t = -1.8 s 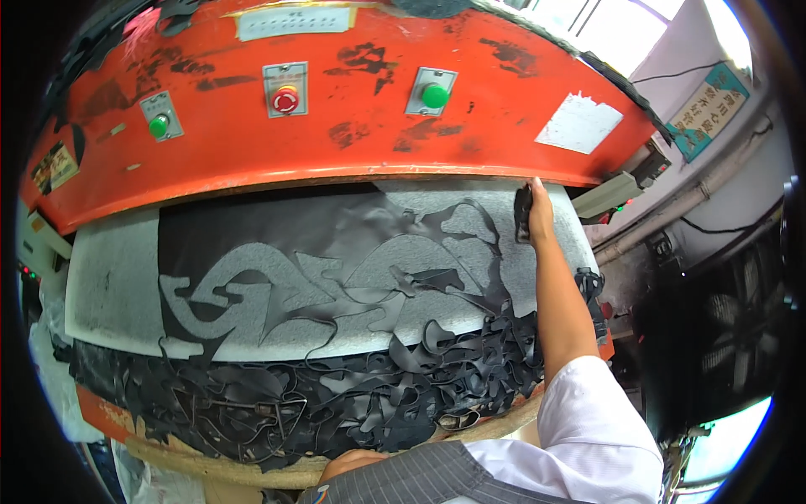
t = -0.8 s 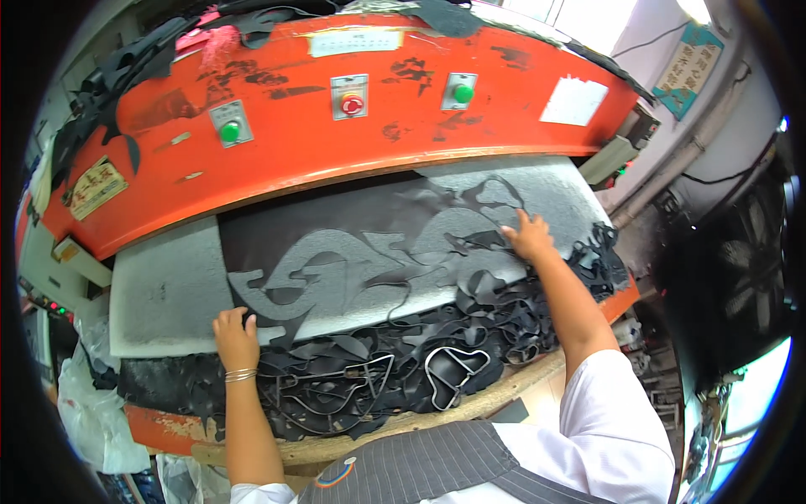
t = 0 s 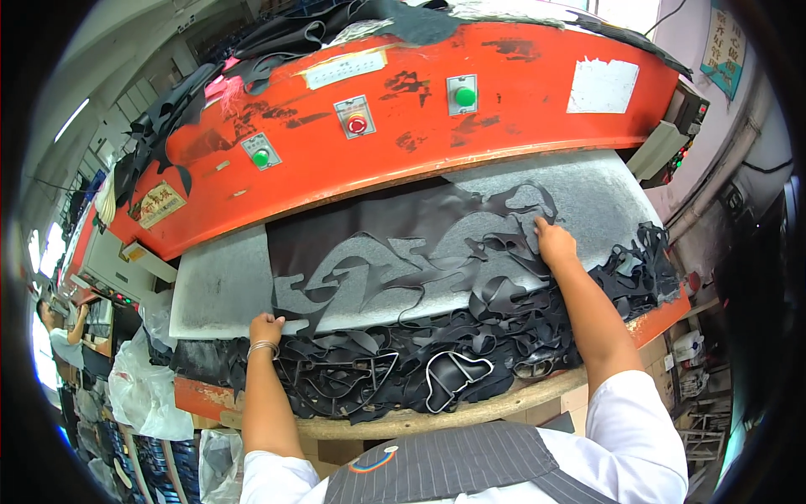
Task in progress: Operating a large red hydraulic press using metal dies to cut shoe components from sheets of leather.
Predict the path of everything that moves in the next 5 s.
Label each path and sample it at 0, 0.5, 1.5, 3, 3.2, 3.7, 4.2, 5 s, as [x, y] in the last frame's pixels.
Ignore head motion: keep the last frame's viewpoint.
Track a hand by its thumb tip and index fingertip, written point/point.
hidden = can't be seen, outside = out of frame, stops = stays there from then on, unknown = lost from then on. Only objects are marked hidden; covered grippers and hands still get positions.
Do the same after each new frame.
large crescent-shaped metal cutting die: [338, 378] [338, 378] [338, 378] [352, 263] [354, 263] [344, 261] [312, 291] [312, 291]
black leather sheet with cutouts: [390, 239] [404, 256] [408, 262] [410, 271] stops
sliding press table with grey cutting board and wooden handle: [409, 292] [409, 292] [409, 292] [409, 292] [409, 292] [382, 312] [335, 333] [362, 320]
left hand: [281, 319]/[273, 325] [269, 347]/[260, 350] [317, 278]/[305, 270] [324, 265]/[319, 250] [320, 266]/[314, 254] [303, 264]/[299, 256] [260, 265]/[262, 273] [363, 393]/[359, 391]
right hand: [538, 231]/[541, 222] [611, 262]/[611, 252] [473, 344]/[474, 323] [418, 289]/[426, 245] [417, 284]/[430, 256] [401, 285]/[408, 251] [559, 134]/[592, 129] [413, 400]/[404, 381]

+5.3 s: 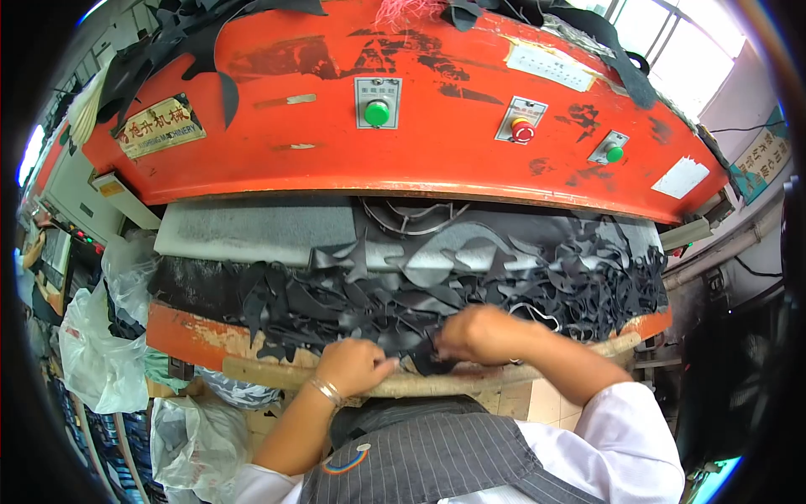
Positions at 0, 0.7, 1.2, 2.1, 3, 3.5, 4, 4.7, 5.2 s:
large crescent-shaped metal cutting die: [409, 214] [439, 163] [448, 201] [447, 201] hidden hidden [442, 190] [451, 205] [505, 213]
sliding press table with grey cutting board and wooden handle: [409, 267] [426, 274] [426, 274] [426, 274] [426, 274] [447, 253] [454, 273] stops
left hand: [394, 358]/[379, 357] [381, 260]/[379, 246] [382, 227]/[379, 207] [365, 231]/[365, 221] [391, 265]/[369, 278] [374, 339]/[364, 344] [376, 247]/[372, 242] [399, 192]/[401, 180] [402, 236]/[386, 210]
right hand: [450, 354]/[445, 346] [450, 152]/[447, 143] [480, 201]/[484, 201] [481, 252]/[499, 214] [556, 233]/[573, 217] [403, 366]/[406, 347] [516, 227]/[535, 208] [518, 287]/[519, 279] [474, 235]/[461, 236]

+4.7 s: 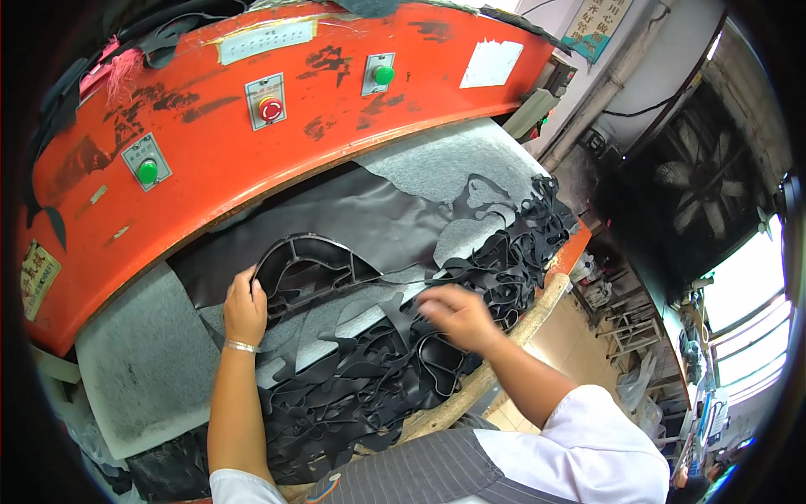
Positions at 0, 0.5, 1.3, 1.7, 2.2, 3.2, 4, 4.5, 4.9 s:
large crescent-shaped metal cutting die: [311, 270] [377, 280] [384, 251] [398, 238] [403, 240] [437, 242] stops
sliding press table with grey cutting board and wooden handle: [346, 315] [346, 315] [346, 315] [346, 315] [346, 315] [346, 315] [346, 315] [353, 313] [371, 316]
left hand: [256, 283]/[251, 268] [282, 377]/[249, 369] [357, 302]/[346, 293] [351, 303]/[339, 294] [342, 311]/[335, 298] [312, 315]/[302, 302] [365, 420]/[360, 428] [376, 415]/[371, 419] [349, 370]/[344, 373]
right hand: [426, 311]/[423, 300] [348, 326]/[337, 321] [358, 244]/[350, 235] [382, 226]/[367, 209] [433, 250]/[416, 226] [441, 227]/[441, 185] [471, 359]/[465, 341] [470, 359]/[457, 344] [393, 269]/[380, 265]

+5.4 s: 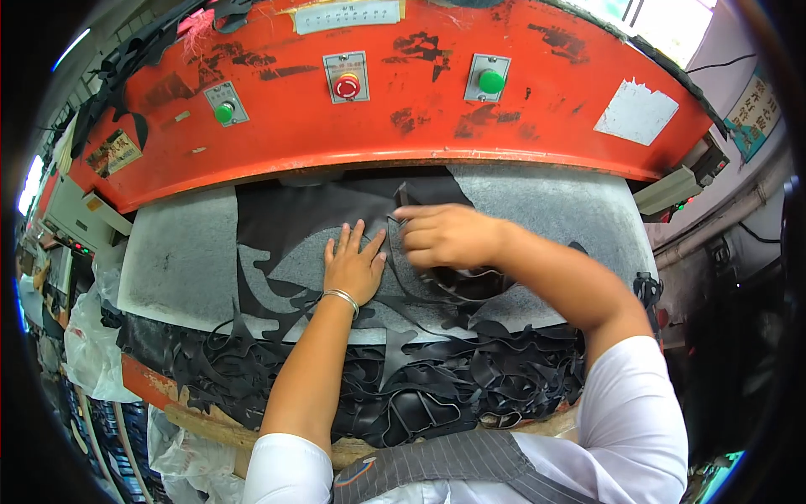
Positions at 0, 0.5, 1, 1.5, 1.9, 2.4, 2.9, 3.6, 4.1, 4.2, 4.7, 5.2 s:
large crescent-shaped metal cutting die: [456, 258] [551, 204] [415, 209] [410, 213] [403, 212] [398, 222] [399, 225] [439, 241] [439, 241] [439, 241] [439, 241] [386, 215]
left hand: [381, 256]/[381, 232] [394, 261]/[397, 238] [345, 216]/[340, 198] [334, 213]/[330, 204] [318, 218]/[313, 207] [324, 232]/[315, 212] [324, 228]/[317, 211] [266, 205]/[266, 208] [269, 284]/[260, 305] [339, 384]/[328, 386] [368, 399]/[361, 397] [306, 219]/[307, 207]
right hand: [430, 262]/[421, 257] [610, 201]/[613, 201] [461, 212]/[468, 215] [448, 291]/[468, 237] [442, 297]/[456, 244] [452, 313]/[466, 256] [446, 306]/[460, 255] [508, 185]/[536, 157] [492, 267]/[504, 261] [447, 380]/[459, 367] [451, 409]/[449, 389] [404, 253]/[418, 232]

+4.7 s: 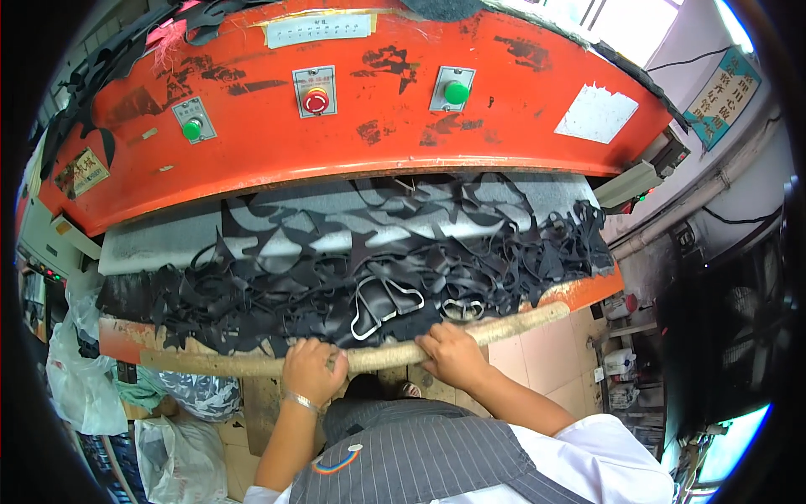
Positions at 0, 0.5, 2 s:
large crescent-shaped metal cutting die: [405, 185] [352, 174] [366, 304]
left hand: [341, 353]/[334, 354] [283, 188]/[283, 179] [403, 286]/[375, 249]
right hand: [425, 364]/[421, 342] [369, 214]/[380, 195] [409, 338]/[398, 295]

